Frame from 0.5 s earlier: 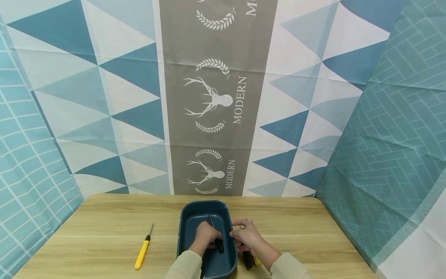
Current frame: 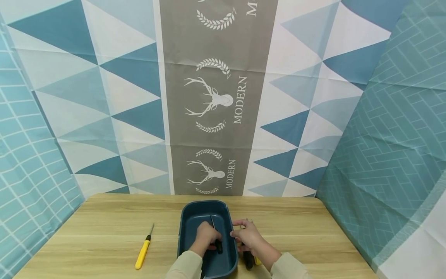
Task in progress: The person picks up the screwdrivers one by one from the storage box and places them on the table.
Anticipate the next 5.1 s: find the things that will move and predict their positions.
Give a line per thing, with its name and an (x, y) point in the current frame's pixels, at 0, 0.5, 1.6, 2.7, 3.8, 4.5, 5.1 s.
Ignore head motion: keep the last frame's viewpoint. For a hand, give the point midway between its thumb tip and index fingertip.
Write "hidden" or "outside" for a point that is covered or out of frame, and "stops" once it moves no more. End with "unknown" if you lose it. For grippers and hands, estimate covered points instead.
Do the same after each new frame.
black-handled screwdriver: (217, 237) (217, 238) (217, 237) (216, 227) (214, 224) (208, 224) (203, 223)
left hand: (212, 239) (212, 239) (210, 237) (214, 232) (211, 228) (206, 227) (198, 226)

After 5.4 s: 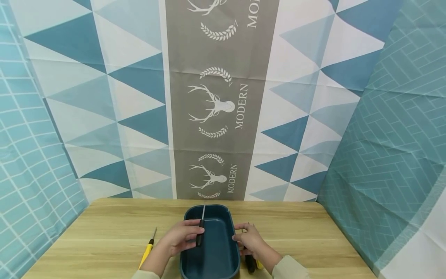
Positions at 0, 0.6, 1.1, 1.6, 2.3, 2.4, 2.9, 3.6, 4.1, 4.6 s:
black-handled screwdriver: (201, 226) (195, 227) (188, 227) (183, 229) (176, 229) (175, 230) (168, 231) (157, 232) (148, 234) (136, 238)
left hand: (197, 229) (191, 229) (183, 230) (179, 232) (172, 234) (171, 233) (164, 236) (152, 238) (142, 238) (130, 243)

